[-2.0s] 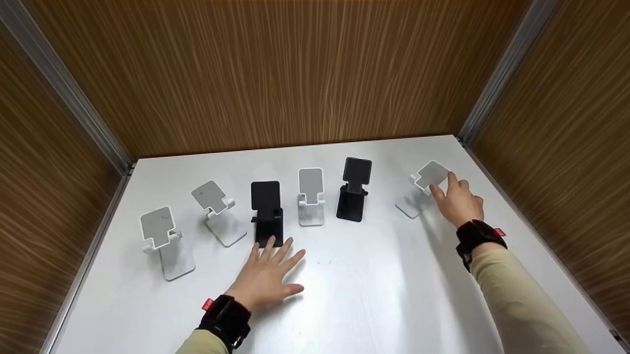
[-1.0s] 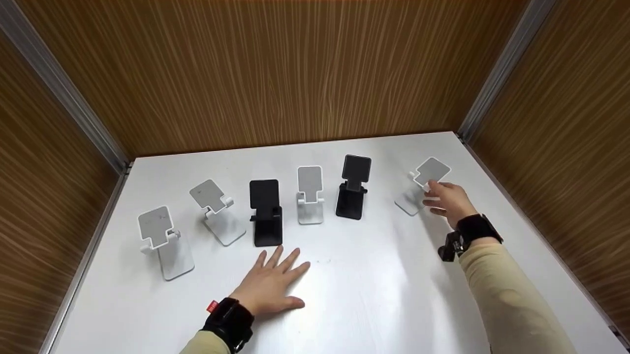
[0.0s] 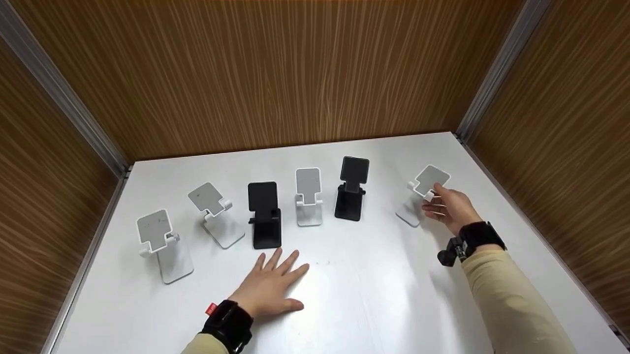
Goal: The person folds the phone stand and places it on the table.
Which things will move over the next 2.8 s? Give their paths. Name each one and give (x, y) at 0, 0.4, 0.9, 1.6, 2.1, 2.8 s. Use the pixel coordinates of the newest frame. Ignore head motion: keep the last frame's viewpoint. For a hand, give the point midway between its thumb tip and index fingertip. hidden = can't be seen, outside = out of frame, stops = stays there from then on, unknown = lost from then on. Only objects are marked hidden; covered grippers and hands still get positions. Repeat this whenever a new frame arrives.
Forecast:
white folding phone stand: (421, 194) (422, 196) (422, 199) (413, 182) (397, 174) (371, 181)
right hand: (437, 187) (438, 193) (437, 193) (429, 176) (412, 171) (388, 178)

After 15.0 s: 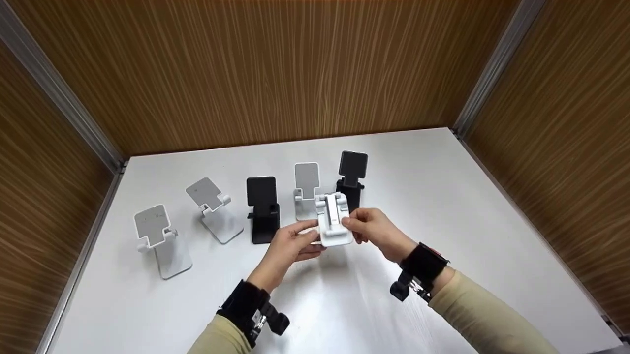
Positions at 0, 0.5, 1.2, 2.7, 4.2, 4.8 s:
white folding phone stand: (333, 218) (359, 215) (389, 227) (396, 234) (393, 242) (393, 242)
left hand: (323, 226) (298, 251) (281, 278) unknown
right hand: (350, 223) (375, 220) (404, 228) (414, 236) (378, 193) (367, 193)

